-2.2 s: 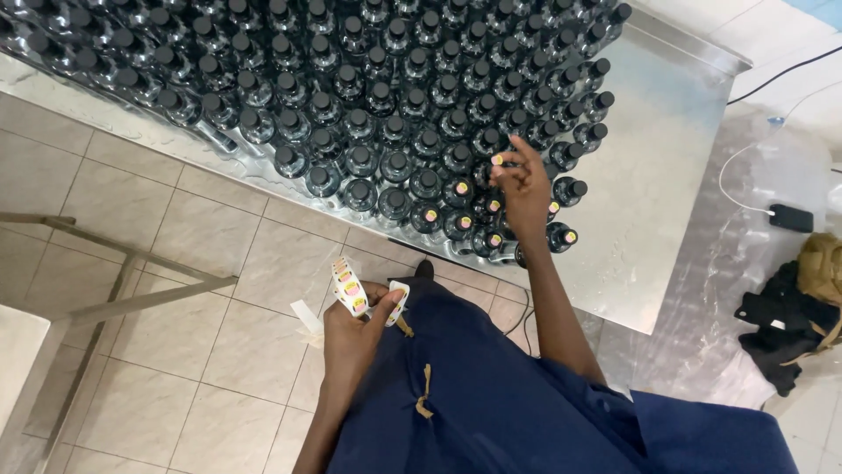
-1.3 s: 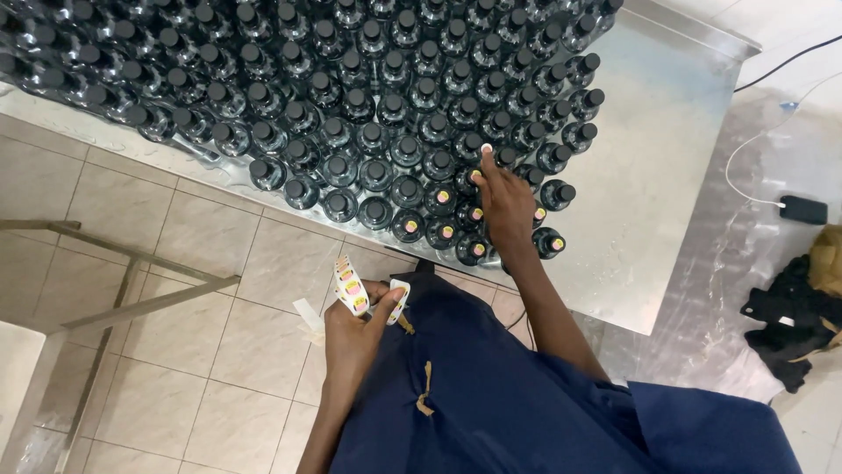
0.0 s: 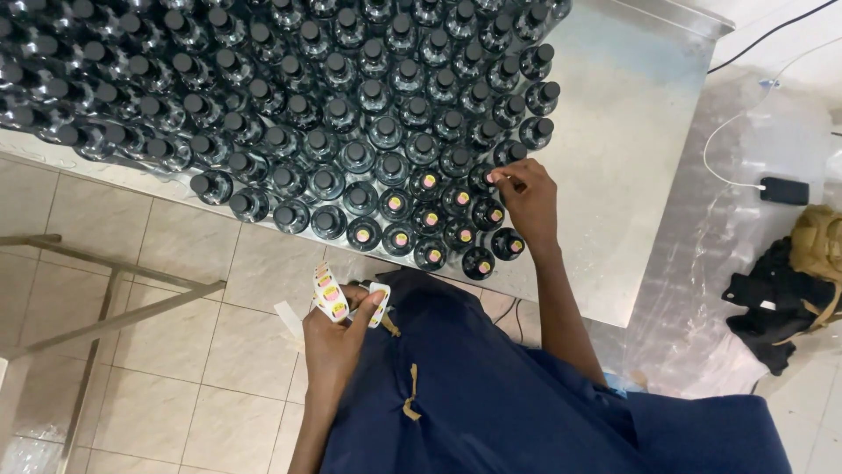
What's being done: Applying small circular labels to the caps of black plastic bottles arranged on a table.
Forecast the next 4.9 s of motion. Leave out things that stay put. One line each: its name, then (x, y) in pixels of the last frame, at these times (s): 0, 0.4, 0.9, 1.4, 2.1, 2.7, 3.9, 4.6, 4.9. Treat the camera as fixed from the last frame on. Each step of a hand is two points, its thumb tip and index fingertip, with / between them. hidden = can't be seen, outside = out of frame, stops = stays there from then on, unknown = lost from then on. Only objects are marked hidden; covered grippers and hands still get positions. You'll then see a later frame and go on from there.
white strip of round yellow-pink labels: (333, 296) (349, 292) (328, 298) (270, 299) (233, 312) (258, 303) (317, 283) (324, 287) (330, 289)
round yellow-pink sticker: (492, 178) (503, 157) (500, 170) (486, 177) stops
left hand: (378, 295)/(371, 304) (395, 292)/(387, 301) (378, 296)/(366, 306) (327, 298)/(322, 308) (293, 318)/(294, 309) (308, 303)/(314, 295) (376, 288)/(371, 279) (395, 302)/(371, 279) (390, 293)/(384, 283)
right hand: (495, 175)/(492, 172) (494, 179)/(500, 157) (499, 167)/(494, 160) (323, 320)/(319, 287) (284, 322)/(281, 309) (316, 310)/(311, 297) (379, 285)/(381, 259) (399, 287)/(411, 236) (399, 286)/(408, 238)

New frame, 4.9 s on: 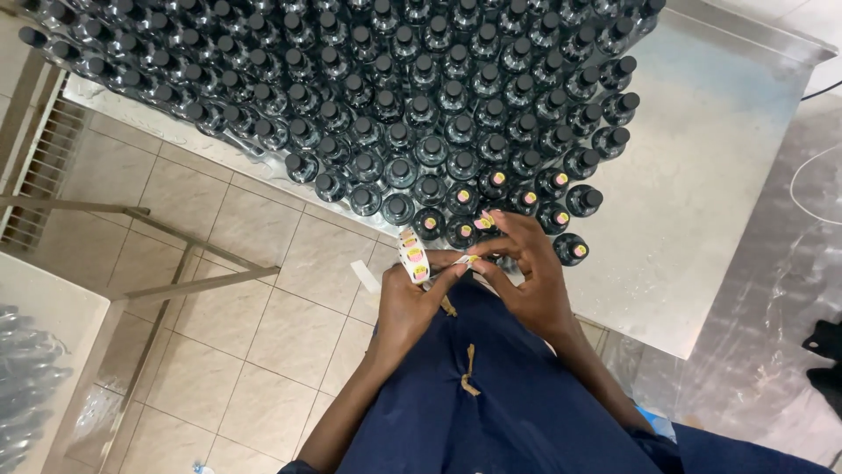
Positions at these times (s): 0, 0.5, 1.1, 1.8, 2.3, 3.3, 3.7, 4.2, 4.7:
white strip of round yellow-pink labels: (414, 257) (414, 256) (425, 262) (407, 268) (412, 266) (410, 267) (399, 270) stops
round yellow-pink sticker: hidden hidden (481, 260) (601, 202) (597, 197) stops
left hand: (470, 267)/(463, 259) (477, 277)/(453, 271) (483, 274)/(468, 271) (455, 281)/(439, 285) (459, 280)/(443, 285) (460, 278)/(440, 286) (445, 278)/(431, 287) stops
right hand: (479, 262)/(497, 215) (480, 273)/(495, 217) (486, 265)/(510, 214) (609, 197)/(640, 170) (607, 190)/(630, 166) (615, 158)/(650, 135) (609, 151)/(636, 126) (604, 151)/(621, 128) (596, 156)/(598, 136)

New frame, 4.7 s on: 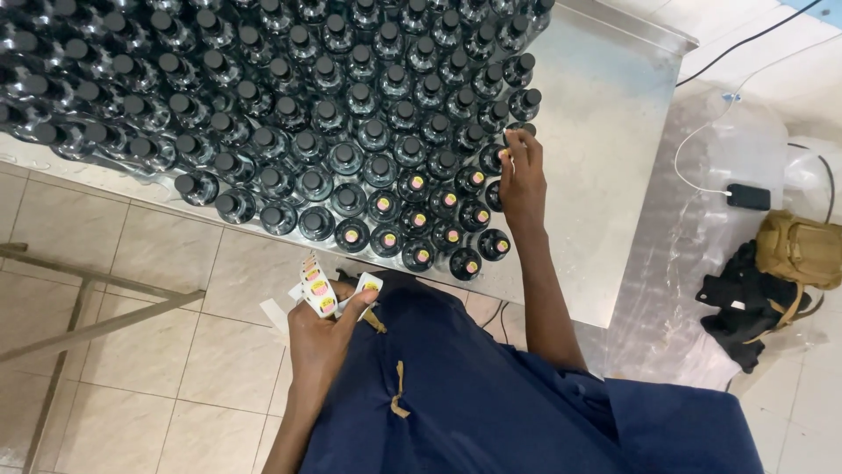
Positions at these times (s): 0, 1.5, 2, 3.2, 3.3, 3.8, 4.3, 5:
white strip of round yellow-pink labels: (320, 290) (301, 305) (302, 307) (283, 312) (280, 313) (276, 317) (274, 317) (281, 318)
left hand: (369, 293)/(356, 301) (358, 303)/(342, 316) (359, 303)/(344, 316) (340, 306)/(329, 322) (339, 308)/(328, 322) (334, 306)/(321, 323) (345, 315)/(320, 323) (339, 307)/(335, 298)
right hand: (507, 153)/(507, 134) (444, 157)/(451, 134) (443, 152)/(458, 122) (410, 142)/(417, 131) (402, 145)/(409, 131) (420, 138)/(414, 132) (335, 317)/(329, 291) (336, 316)/(328, 297)

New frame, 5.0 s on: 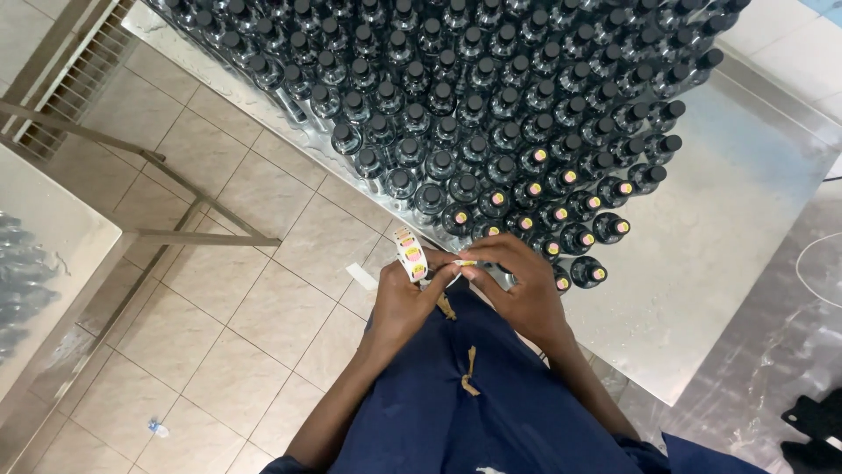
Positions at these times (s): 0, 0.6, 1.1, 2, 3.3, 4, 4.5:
white strip of round yellow-pink labels: (412, 255) (412, 261) (418, 262) (417, 259) (424, 254) (425, 251) (393, 252)
left hand: (460, 265)/(458, 256) (464, 274)/(454, 274) (468, 273)/(467, 265) (476, 280)/(463, 255) (472, 272)/(464, 259) (472, 262)/(460, 263) (443, 266)/(432, 273)
right hand: (463, 268)/(460, 250) (467, 283)/(470, 256) (477, 268)/(483, 236) (480, 269)/(505, 213) (482, 264)/(507, 214) (488, 260)/(509, 209) (565, 175)/(597, 144)

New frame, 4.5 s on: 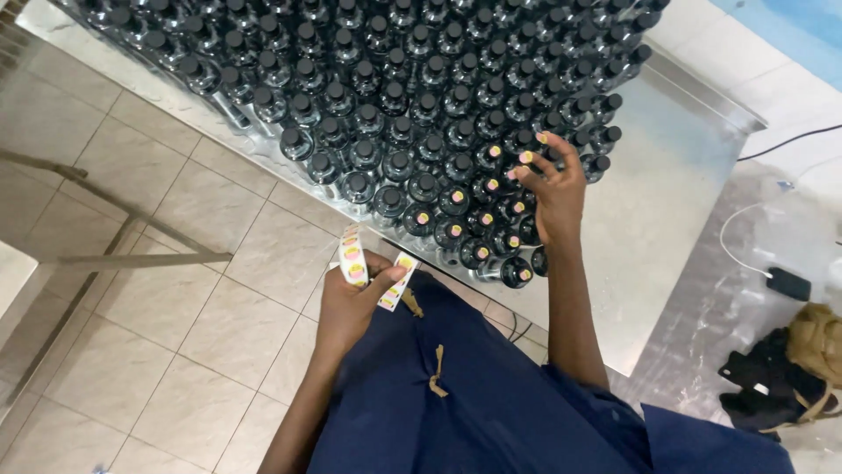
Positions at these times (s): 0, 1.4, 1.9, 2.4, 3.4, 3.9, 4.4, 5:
white strip of round yellow-pink labels: (354, 259) (329, 271) (325, 266) (324, 266) (307, 269) (306, 268) (304, 268) (295, 264)
left hand: (407, 269)/(397, 277) (382, 275)/(373, 288) (379, 270)/(372, 283) (375, 270)/(369, 281) (357, 274)/(352, 286) (359, 272)/(354, 284) (354, 269)/(350, 283) (344, 264)/(343, 278)
right hand: (517, 169)/(545, 137) (468, 143)/(476, 120) (432, 174)/(436, 143) (423, 178)/(416, 158) (389, 191)/(389, 167) (387, 190)/(387, 163) (401, 158)/(403, 155) (399, 156)/(400, 151)

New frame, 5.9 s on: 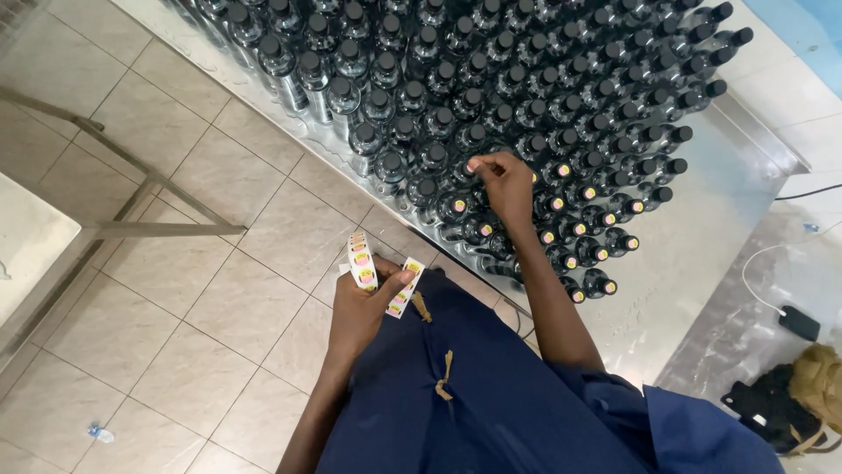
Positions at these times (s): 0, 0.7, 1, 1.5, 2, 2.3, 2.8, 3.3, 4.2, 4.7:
white strip of round yellow-pink labels: (363, 263) (370, 240) (386, 247) (383, 259) (464, 257) (518, 263) (536, 271) (533, 267) (523, 267) (517, 267)
left hand: (414, 272)/(406, 282) (418, 266)/(405, 272) (430, 274)/(417, 278) (434, 277)/(422, 284) (517, 272)/(501, 276) (564, 291)/(543, 285) (578, 291)/(572, 276) (570, 283)/(570, 274) (562, 284)/(555, 278) (567, 295)/(547, 292)
right hand: (468, 162)/(472, 160) (507, 227)/(514, 223) (491, 221)/(484, 202) (460, 195)/(471, 168) (545, 266)/(546, 267) (575, 300)/(582, 272) (592, 285)/(593, 268) (593, 285)/(594, 274) (580, 285)/(583, 275) (570, 304)/(582, 282)

